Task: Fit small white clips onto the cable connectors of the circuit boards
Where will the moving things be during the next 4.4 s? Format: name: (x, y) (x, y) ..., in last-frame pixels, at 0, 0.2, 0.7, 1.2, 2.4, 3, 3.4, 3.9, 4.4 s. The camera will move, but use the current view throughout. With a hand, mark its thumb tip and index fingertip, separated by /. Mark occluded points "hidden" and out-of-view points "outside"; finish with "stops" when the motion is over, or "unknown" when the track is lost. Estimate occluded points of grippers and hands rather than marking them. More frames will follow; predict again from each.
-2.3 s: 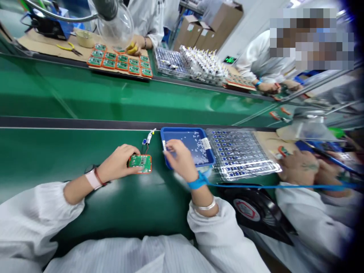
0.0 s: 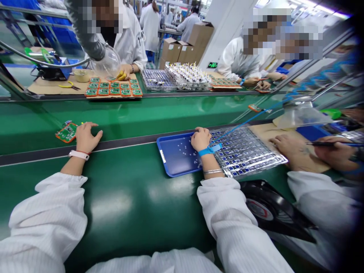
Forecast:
right hand: (192, 136)/(190, 137) (193, 137)/(192, 139) (194, 144)/(189, 144) (195, 140)/(191, 140) (186, 145)/(183, 146) (186, 137)/(185, 140) (186, 137)/(185, 139) (184, 142)/(183, 144) (195, 137)/(195, 139)

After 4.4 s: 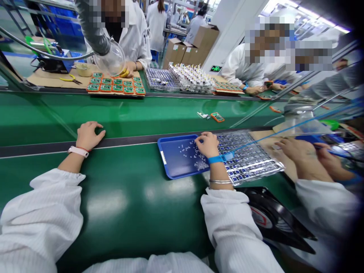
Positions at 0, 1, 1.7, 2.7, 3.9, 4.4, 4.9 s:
right hand: (196, 140)/(196, 141) (195, 143)/(188, 141) (196, 147)/(188, 141) (202, 153)/(196, 147) (199, 156)/(193, 149) stops

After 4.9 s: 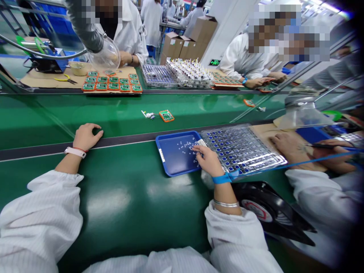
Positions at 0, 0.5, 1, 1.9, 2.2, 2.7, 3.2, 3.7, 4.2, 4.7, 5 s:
orange-framed circuit board with cables: (167, 116) (167, 116) (167, 116) (139, 138) (135, 172) (132, 177) stops
right hand: (199, 154)/(192, 147) (195, 154)/(188, 148) (198, 154)/(190, 149) (193, 150)/(192, 152) (193, 151)/(193, 153) (142, 168)/(142, 173) (140, 168)/(140, 173) (195, 150)/(196, 153) (186, 153)/(187, 157) (141, 169)/(141, 173) (141, 168)/(142, 173)

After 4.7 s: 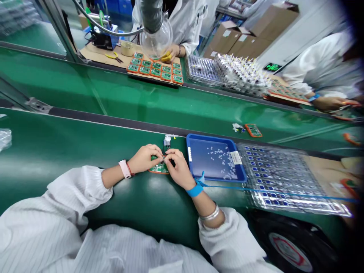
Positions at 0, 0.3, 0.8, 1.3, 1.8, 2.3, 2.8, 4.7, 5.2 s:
orange-framed circuit board with cables: (159, 165) (159, 166) (167, 124) (148, 103) (55, 82) stops
left hand: (162, 159)/(163, 162) (161, 159)/(161, 160) (161, 131)/(158, 116) (146, 100)/(141, 87) (100, 44)/(105, 55) (111, 48)/(97, 65) (117, 38)/(114, 64) unknown
right hand: (166, 159)/(165, 163) (166, 158)/(165, 163) (181, 153)/(178, 152) (175, 152)/(172, 154) (173, 153)/(171, 155) (171, 155)/(169, 157) (166, 159)/(165, 162) unknown

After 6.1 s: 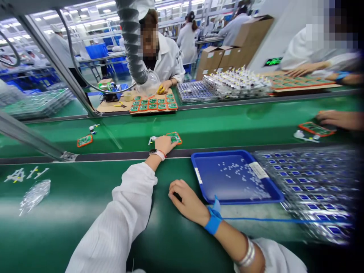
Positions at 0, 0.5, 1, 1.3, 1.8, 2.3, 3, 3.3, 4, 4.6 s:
orange-framed circuit board with cables: (173, 139) (171, 154) (171, 196) stops
left hand: (177, 142)/(169, 145) (162, 151)/(163, 148) (167, 191)/(170, 186) (173, 187)/(174, 188) (172, 189)/(173, 193) (172, 188)/(172, 190) (172, 189)/(173, 187) (172, 187)/(173, 187) (174, 192)/(176, 195) (176, 216)/(178, 190)
right hand: (172, 194)/(171, 199) (231, 172)/(231, 175) (232, 177)/(232, 181) (187, 186)/(186, 191) (177, 190)/(176, 194) (180, 188)/(179, 193) (230, 178)/(231, 182) (229, 179)/(229, 182) (179, 192)/(178, 196) (206, 175)/(205, 178)

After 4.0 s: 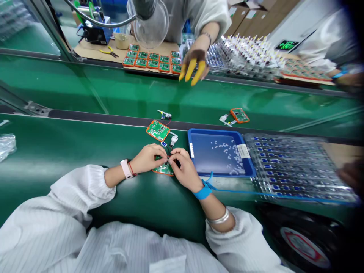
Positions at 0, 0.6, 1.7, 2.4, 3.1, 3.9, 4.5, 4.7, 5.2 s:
orange-framed circuit board with cables: (164, 168) (163, 165) (87, 99) stops
orange-framed circuit board with cables: (158, 130) (158, 130) (158, 132) (159, 167) (160, 166) (161, 165) (159, 167) (160, 167) (161, 162)
left hand: (166, 160)/(168, 162) (165, 179)/(171, 158) (158, 138)/(161, 121) (164, 159)/(163, 161) (161, 159)/(161, 160) (162, 159)/(162, 156) (164, 159)/(165, 162) (162, 158)/(164, 162) (162, 170)/(165, 149)
right hand: (171, 160)/(170, 163) (201, 147)/(199, 150) (211, 147)/(209, 150) (167, 160)/(165, 163) (175, 157)/(173, 160) (219, 148)/(219, 151) (168, 160)/(167, 163) (168, 160)/(168, 164) (195, 149)/(193, 151)

